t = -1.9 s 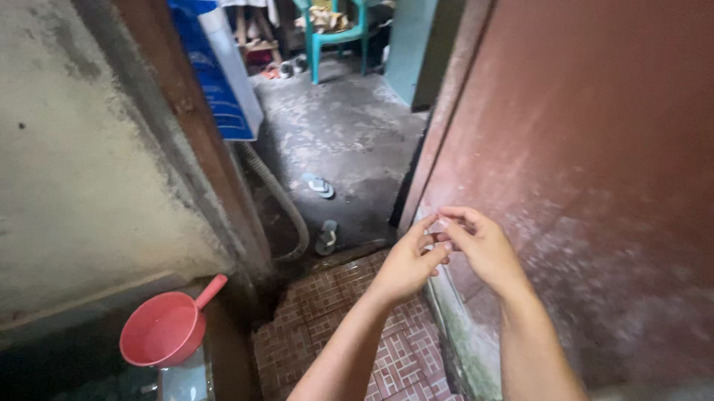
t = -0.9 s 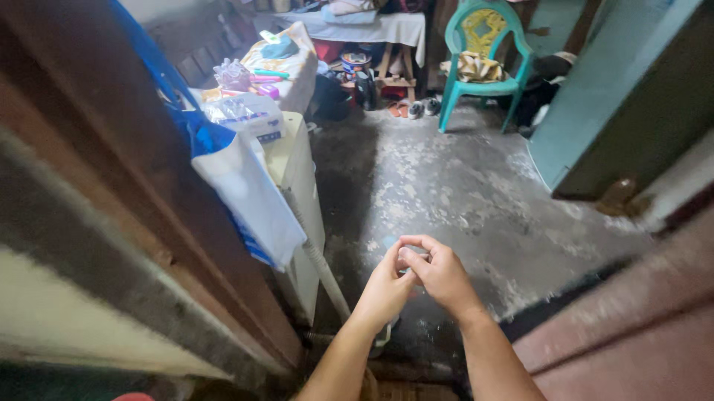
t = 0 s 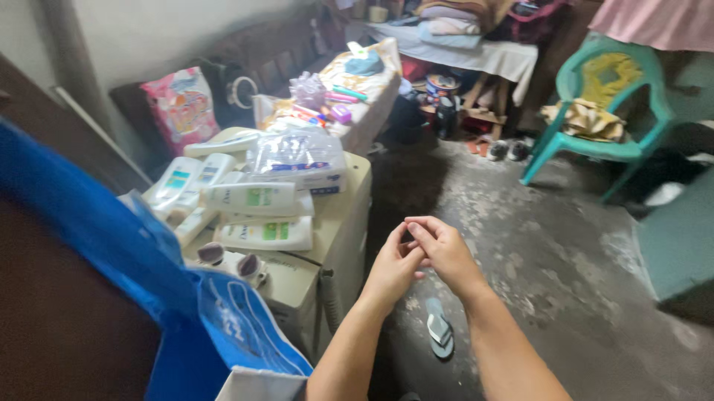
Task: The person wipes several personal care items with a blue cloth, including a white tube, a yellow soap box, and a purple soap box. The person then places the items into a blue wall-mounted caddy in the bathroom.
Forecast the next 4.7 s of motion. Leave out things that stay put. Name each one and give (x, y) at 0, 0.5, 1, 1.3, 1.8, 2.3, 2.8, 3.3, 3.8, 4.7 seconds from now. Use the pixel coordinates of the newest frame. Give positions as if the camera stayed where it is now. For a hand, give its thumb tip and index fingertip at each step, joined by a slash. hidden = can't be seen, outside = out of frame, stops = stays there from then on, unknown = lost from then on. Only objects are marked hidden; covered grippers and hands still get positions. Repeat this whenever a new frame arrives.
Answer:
purple soap box: (341, 114) (341, 114) (341, 114) (341, 114) (341, 114) (341, 114) (341, 114) (344, 117) (345, 120) (373, 66)
left hand: (423, 245)/(409, 223) (419, 204)/(405, 190) (453, 179)/(444, 171) (489, 147)/(481, 143) (540, 113)/(537, 111) (490, 95)/(487, 96) (400, 80)/(402, 84) (346, 100)/(343, 107) (340, 106)/(345, 110) (372, 42)/(377, 45)
right hand: (415, 227)/(408, 223) (413, 187)/(404, 188) (450, 169)/(439, 171) (483, 141)/(473, 144) (536, 111)/(527, 115) (493, 90)/(484, 94) (405, 79)/(400, 83) (354, 100)/(356, 99) (348, 107)/(350, 104) (385, 46)/(383, 48)

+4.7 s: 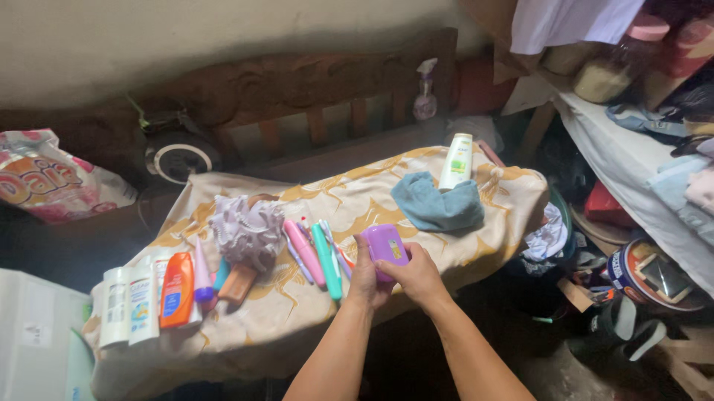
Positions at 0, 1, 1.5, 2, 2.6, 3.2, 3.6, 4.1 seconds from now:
purple soap box: (385, 250) (390, 161) (382, 162) (391, 167) (391, 158) (375, 168) (372, 156) (394, 150)
blue cloth: (437, 205) (437, 205) (437, 205) (437, 205) (437, 205) (437, 205) (427, 199) (404, 100)
left hand: (354, 237)/(390, 233) (358, 154)/(389, 142) (360, 157)/(388, 140) (374, 145)/(394, 143) (360, 154)/(385, 144) (386, 147)/(372, 146) (385, 137)/(375, 131) (415, 127)/(394, 106)
right hand: (379, 264)/(395, 249) (418, 133)/(408, 143) (415, 131)/(400, 141) (404, 149)/(398, 146) (424, 119)/(409, 131) (412, 177)/(411, 162) (425, 198)/(418, 191) (408, 111)/(403, 94)

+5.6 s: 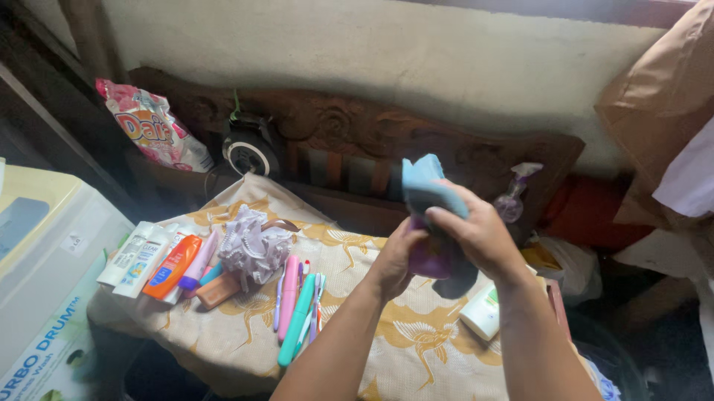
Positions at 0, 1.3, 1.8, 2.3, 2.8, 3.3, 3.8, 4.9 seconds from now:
purple soap box: (431, 252) (427, 225) (410, 211) (421, 232) (389, 223) (362, 216) (331, 217) (333, 280)
blue cloth: (437, 209) (454, 226) (443, 222) (454, 230) (391, 205) (377, 212) (325, 198) (356, 289)
left hand: (420, 228)/(428, 215) (423, 214)/(413, 217) (410, 204)/(401, 198) (404, 198)/(426, 211) (369, 204)/(389, 206) (340, 209)/(348, 209) (319, 204)/(330, 196) (318, 272)/(322, 264)
right hand: (444, 208)/(439, 190) (456, 209)/(455, 196) (440, 215)/(440, 202) (444, 208)/(440, 195) (387, 236)/(388, 211) (387, 190)/(384, 186) (334, 205)/(336, 178) (337, 237)/(339, 243)

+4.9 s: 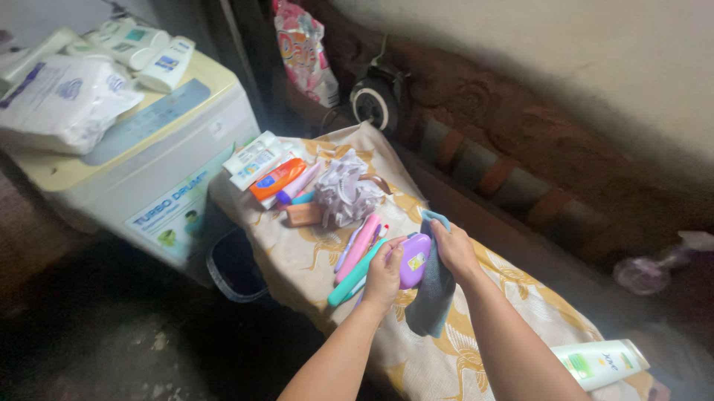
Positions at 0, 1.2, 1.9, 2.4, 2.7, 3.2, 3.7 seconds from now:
purple soap box: (413, 261) (201, 234) outside outside outside outside outside
blue cloth: (434, 281) (356, 268) hidden hidden hidden hidden hidden
left hand: (401, 246)/(408, 240) (166, 234)/(194, 216) outside outside outside outside outside
right hand: (434, 220)/(432, 227) (196, 209)/(194, 198) outside outside outside outside outside

